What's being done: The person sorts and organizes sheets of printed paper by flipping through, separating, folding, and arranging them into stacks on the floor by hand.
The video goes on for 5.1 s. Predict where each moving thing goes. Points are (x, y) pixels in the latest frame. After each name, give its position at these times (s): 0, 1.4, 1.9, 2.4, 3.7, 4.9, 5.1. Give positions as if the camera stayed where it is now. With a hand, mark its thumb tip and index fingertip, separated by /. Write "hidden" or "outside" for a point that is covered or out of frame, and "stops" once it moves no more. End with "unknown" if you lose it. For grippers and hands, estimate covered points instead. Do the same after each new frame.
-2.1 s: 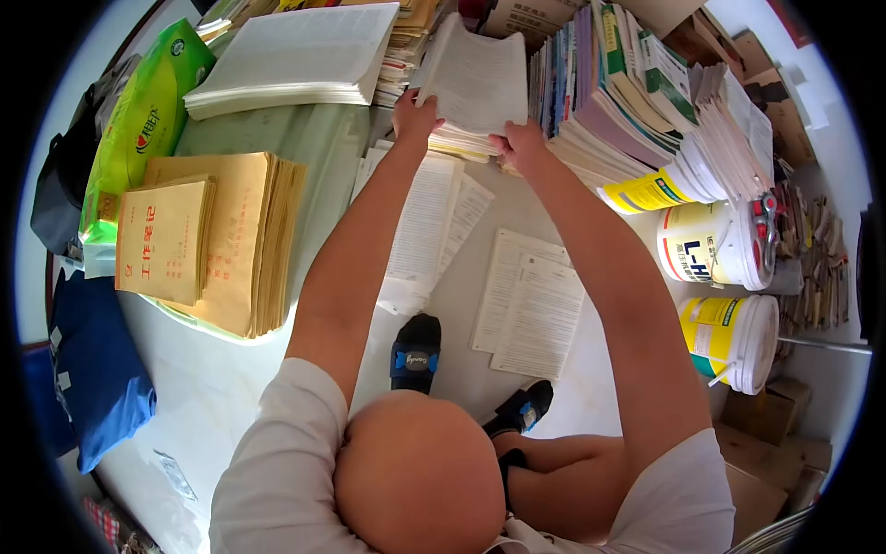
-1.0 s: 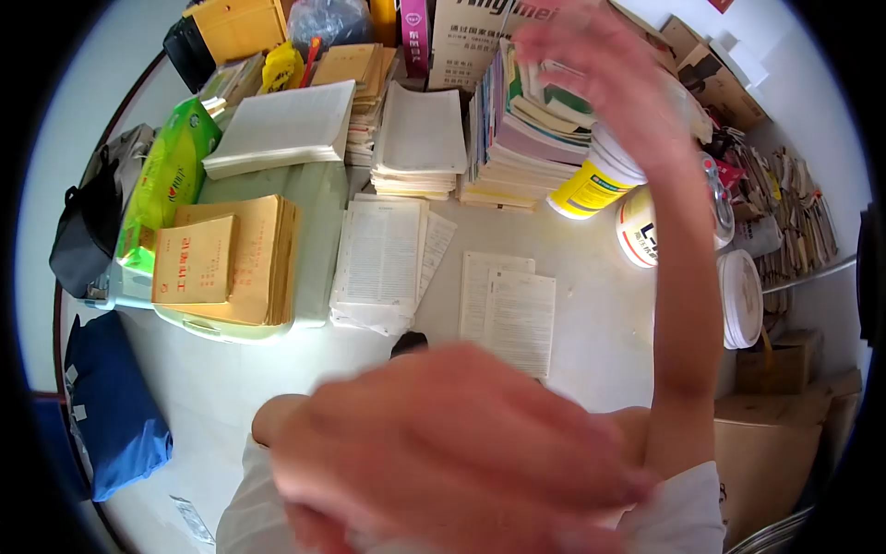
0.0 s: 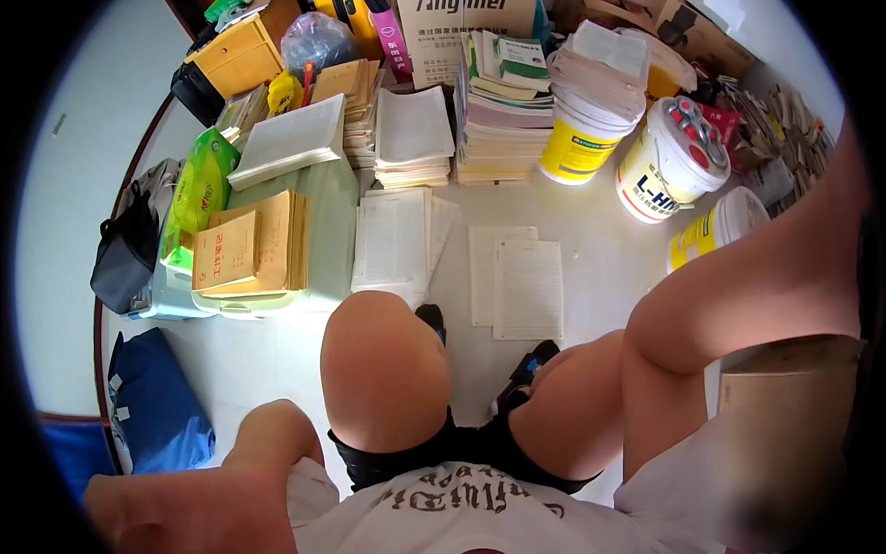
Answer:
folded printed paper sheet: (527, 289) (527, 289) (527, 289) (527, 289) (529, 288) (488, 279) (484, 284)

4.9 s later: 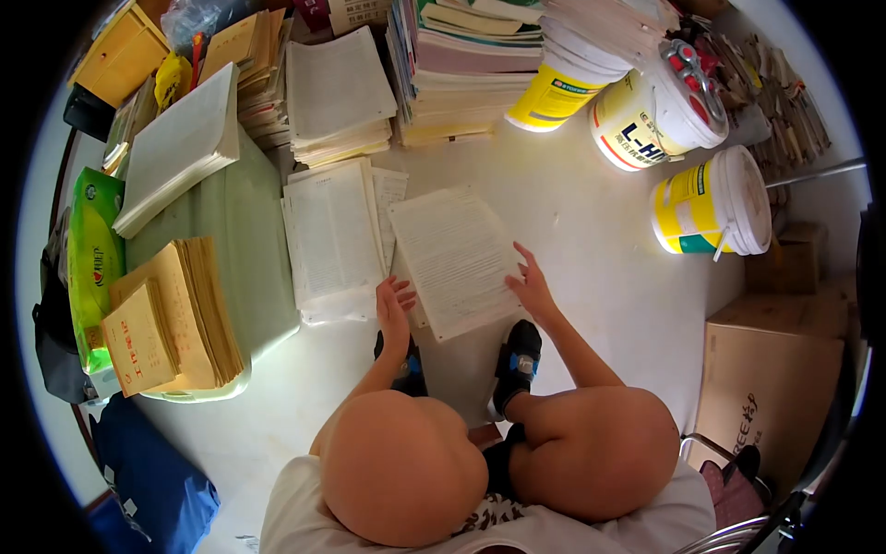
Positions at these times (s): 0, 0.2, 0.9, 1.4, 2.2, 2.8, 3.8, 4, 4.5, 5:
folded printed paper sheet: (458, 263) (453, 264) (438, 285) (424, 273) (424, 269) (419, 268) stops
left hand: (403, 289)/(396, 278) (435, 295)/(429, 282) (468, 294)/(462, 299) (444, 294)/(449, 304) (447, 298)/(456, 307) (442, 300)/(447, 310) (343, 309)/(347, 315) (349, 314)/(350, 322) (394, 277)/(393, 263) (405, 260)/(409, 237)
right hand: (509, 277)/(513, 248) (504, 287)/(504, 263) (469, 306)/(469, 299) (448, 294)/(445, 292) (450, 295)/(445, 287) (445, 296)/(442, 289) (508, 251)/(512, 249) (514, 254)/(517, 250) (482, 261)/(462, 248) (447, 281)/(426, 276)

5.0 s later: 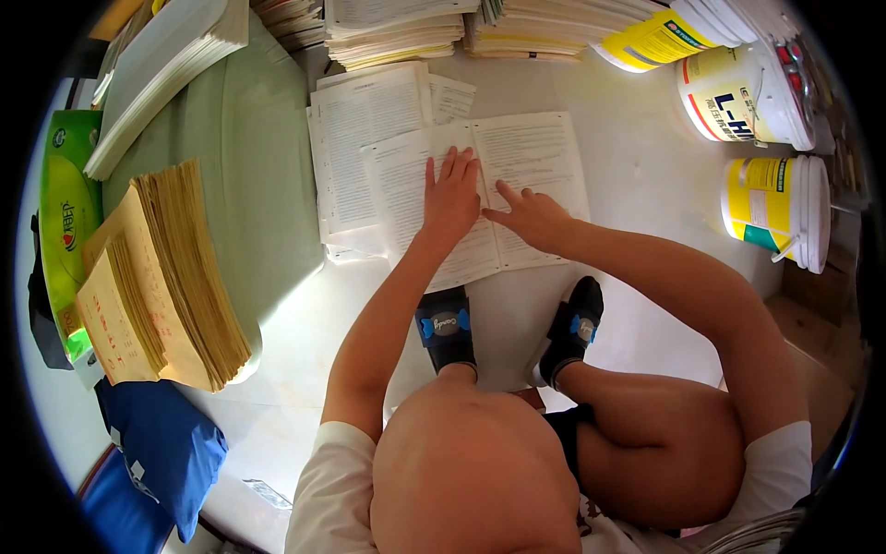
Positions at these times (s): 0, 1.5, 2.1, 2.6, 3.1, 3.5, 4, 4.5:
folded printed paper sheet: (483, 198) (478, 216) stops
folded printed paper sheet: hidden (599, 142) (649, 100) (619, 163) (516, 213) (505, 230) (503, 235) (501, 237)
left hand: (467, 192)/(476, 164) (474, 200)/(478, 173) (511, 199)/(506, 155) (539, 197)/(525, 157) (484, 217)/(481, 204) (457, 218)/(437, 199) (520, 223)/(513, 225) (518, 248)/(520, 237)
right hand: (518, 225)/(491, 215) (614, 120)/(617, 95) (683, 88)/(679, 73) (634, 147)/(622, 116) (554, 214)/(548, 181) (548, 198)/(556, 203) (536, 196)/(527, 209) (545, 215)/(544, 205)

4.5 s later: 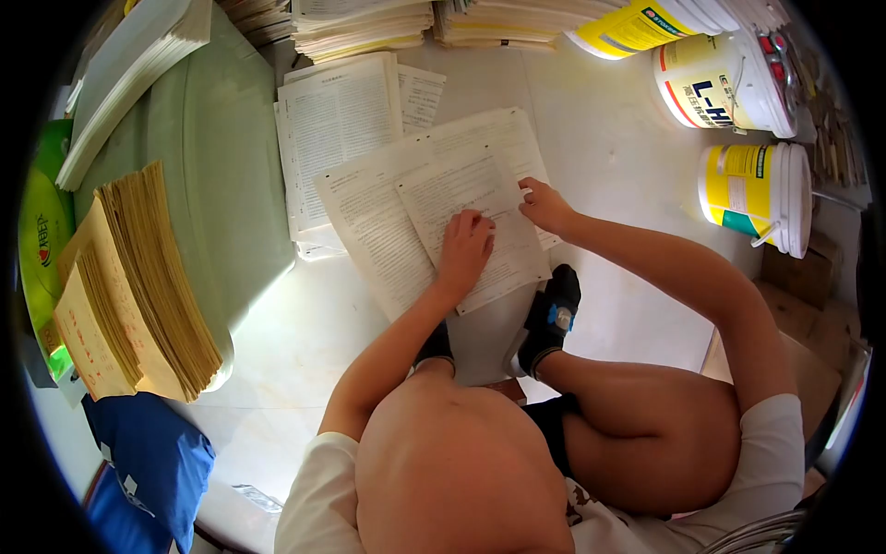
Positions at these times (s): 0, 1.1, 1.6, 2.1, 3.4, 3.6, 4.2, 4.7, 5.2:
folded printed paper sheet: (473, 227) (474, 232) (474, 229) (474, 233) (469, 234) (467, 235) (443, 243) (425, 246) (421, 249)
left hand: (491, 239)/(492, 227) (484, 219)/(483, 215) (482, 221)/(479, 223) (476, 223)/(477, 225) (471, 222)/(467, 223) (466, 223)/(464, 224) (374, 244)/(366, 256) (323, 280)/(322, 293) (320, 287)/(320, 298)
right hand: (518, 204)/(516, 194) (493, 213)/(486, 201) (504, 199)/(508, 182) (485, 225)/(483, 213) (481, 239)/(475, 219) (480, 238)/(472, 220) (489, 237)/(469, 229) (464, 252)/(428, 249) (450, 239)/(406, 238)

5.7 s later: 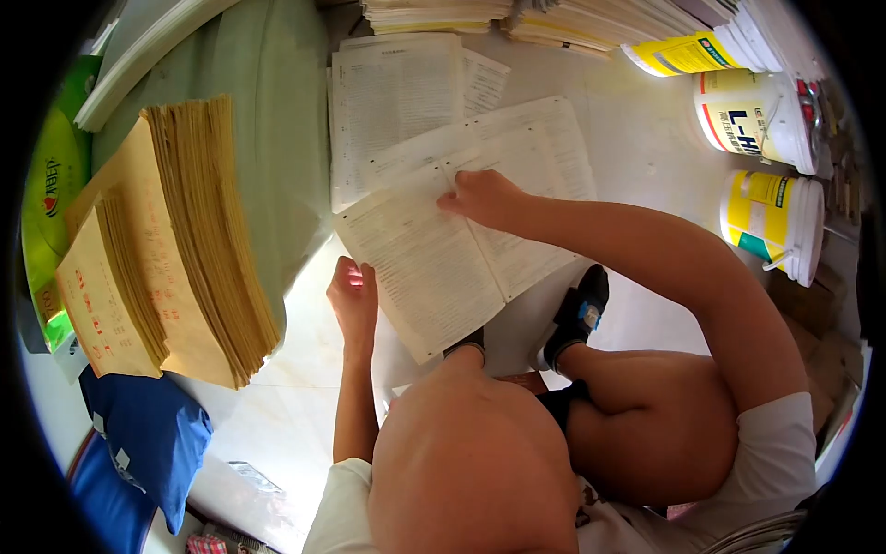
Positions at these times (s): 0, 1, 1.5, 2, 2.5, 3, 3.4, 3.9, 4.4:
printed paper page: hidden (623, 170) (591, 153) (658, 132) (629, 172) (634, 185) (632, 188) stops
left hand: (365, 265)/(363, 275) (544, 176)/(547, 140) (547, 177)/(544, 137) (549, 176)/(544, 132) (539, 155)/(541, 127) (538, 127)/(540, 114) (542, 135)/(537, 126) (536, 137)/(536, 131) (535, 133)/(539, 119)
right hand: (473, 205)/(451, 198) (624, 112)/(625, 93) (578, 182)/(566, 162) (674, 84)/(678, 58) (602, 197)/(592, 157) (598, 223)/(585, 184) (597, 229)/(583, 190) (592, 233)/(578, 192) (583, 232)/(574, 195)

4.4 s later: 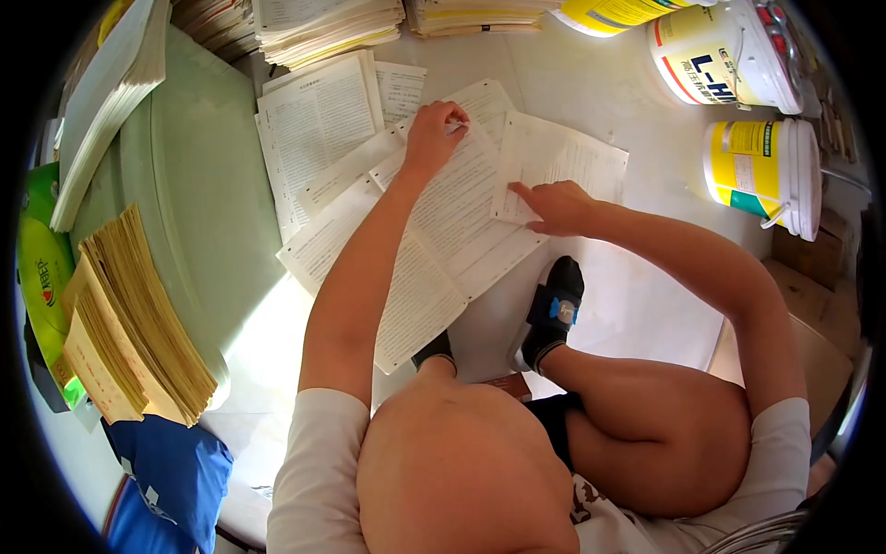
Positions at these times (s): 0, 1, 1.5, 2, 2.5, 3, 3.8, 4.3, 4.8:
folded printed paper sheet: (418, 237) (417, 238) (418, 237) (418, 239) (421, 240) (420, 239) (419, 241) (434, 244) (436, 242)
left hand: (462, 131)/(461, 115) (457, 143)/(447, 120) (464, 138)/(456, 130) (477, 146)/(469, 140) (481, 143)/(471, 136) (448, 150)/(441, 121) (354, 306)/(353, 312) (458, 278)/(428, 265) (461, 288)/(432, 277)
right hand: (532, 226)/(517, 187) (465, 118)/(468, 108) (467, 132)/(474, 125) (474, 133)/(479, 133) (481, 132)/(482, 126) (492, 128)/(493, 124) (458, 222)/(456, 208) (439, 253)/(439, 235) (441, 266)/(441, 250)

